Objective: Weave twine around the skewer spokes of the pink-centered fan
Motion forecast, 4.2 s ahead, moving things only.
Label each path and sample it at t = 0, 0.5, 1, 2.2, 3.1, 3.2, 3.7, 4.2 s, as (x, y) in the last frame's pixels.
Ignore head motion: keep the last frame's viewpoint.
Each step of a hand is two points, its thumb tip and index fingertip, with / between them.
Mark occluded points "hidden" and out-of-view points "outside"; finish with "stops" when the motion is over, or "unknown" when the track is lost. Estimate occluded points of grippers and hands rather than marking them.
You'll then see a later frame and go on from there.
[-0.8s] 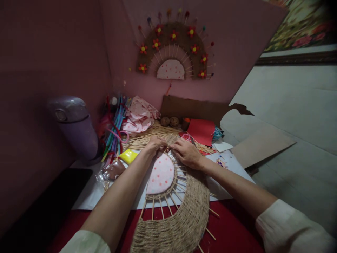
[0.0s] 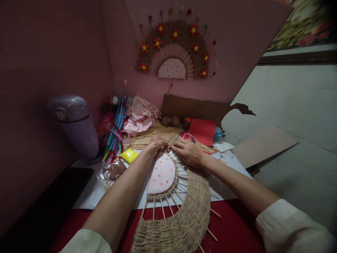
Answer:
right hand: (177, 154)/(170, 149) (174, 151)/(168, 146) (174, 145)/(169, 142) (177, 141)/(170, 135) (177, 144)/(169, 137) (177, 143)/(170, 136) (184, 140)/(177, 135) (211, 150)/(207, 145)

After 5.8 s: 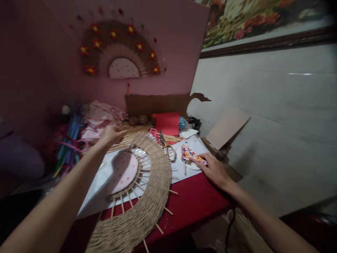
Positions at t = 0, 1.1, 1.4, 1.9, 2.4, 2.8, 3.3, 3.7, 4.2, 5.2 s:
woven twine fan with pink center: (143, 179) (114, 177) (125, 96) (145, 125) (147, 132) (147, 134) (149, 132) (150, 132) (149, 133) (147, 131)
left hand: (130, 133)/(124, 135) (85, 147)/(85, 150) (131, 147)/(140, 135) (147, 178)/(148, 182) (136, 162)/(138, 165) (136, 164)/(139, 166) (121, 159)/(127, 158) (105, 157)/(109, 156) (106, 157)/(110, 157) (109, 158)/(109, 157)
right hand: (198, 160)/(197, 158) (189, 180)/(185, 174) (196, 181)/(161, 147) (152, 141)/(147, 142) (151, 151)/(148, 148) (152, 152)/(151, 148) (155, 149)/(153, 144) (155, 150)/(153, 146) (154, 150)/(154, 145) (154, 147)/(152, 145)

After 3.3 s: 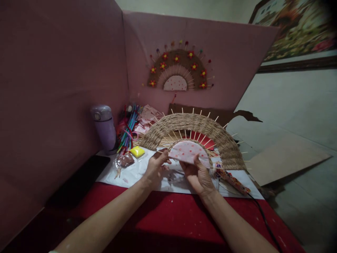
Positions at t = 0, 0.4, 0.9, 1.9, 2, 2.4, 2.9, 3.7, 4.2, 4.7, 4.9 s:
woven twine fan with pink center: (190, 136) (190, 137) (189, 137) (187, 135) (187, 135) (187, 136) (184, 137) (170, 125) (171, 126) stops
left hand: (168, 151)/(169, 152) (156, 146)/(157, 147) (156, 146)/(158, 148) (157, 148)/(156, 147) (156, 148)/(156, 147) (156, 149)/(157, 147) (180, 154)/(180, 153) (170, 143)/(166, 141) stops
right hand: (196, 152)/(193, 148) (195, 153)/(192, 150) (195, 153)/(193, 149) (195, 150)/(191, 149) (196, 151)/(191, 149) (197, 151)/(191, 148) (188, 152)/(185, 149) (206, 154)/(203, 153) (206, 155)/(206, 156) (205, 156)/(203, 156) (204, 157)/(204, 157)

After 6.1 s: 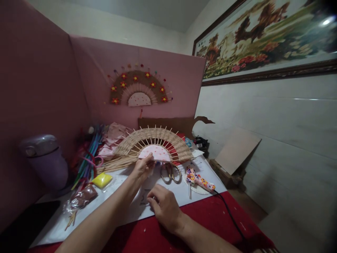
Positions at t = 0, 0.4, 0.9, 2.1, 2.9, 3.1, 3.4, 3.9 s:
woven twine fan with pink center: (154, 143) (160, 138) (162, 138) (156, 150) (155, 150) (155, 150) (156, 150) (158, 153)
left hand: (153, 153)/(152, 156) (159, 147)/(158, 149) (160, 143)/(159, 145) (76, 209)/(65, 194) (50, 234)/(42, 213) unknown
right hand: (150, 199)/(149, 202) (150, 202)/(148, 203) (148, 202)/(147, 202) (153, 169)/(156, 165) (155, 169)/(157, 166) (155, 169)/(156, 166) (155, 168)/(157, 167) (154, 171)/(157, 170)

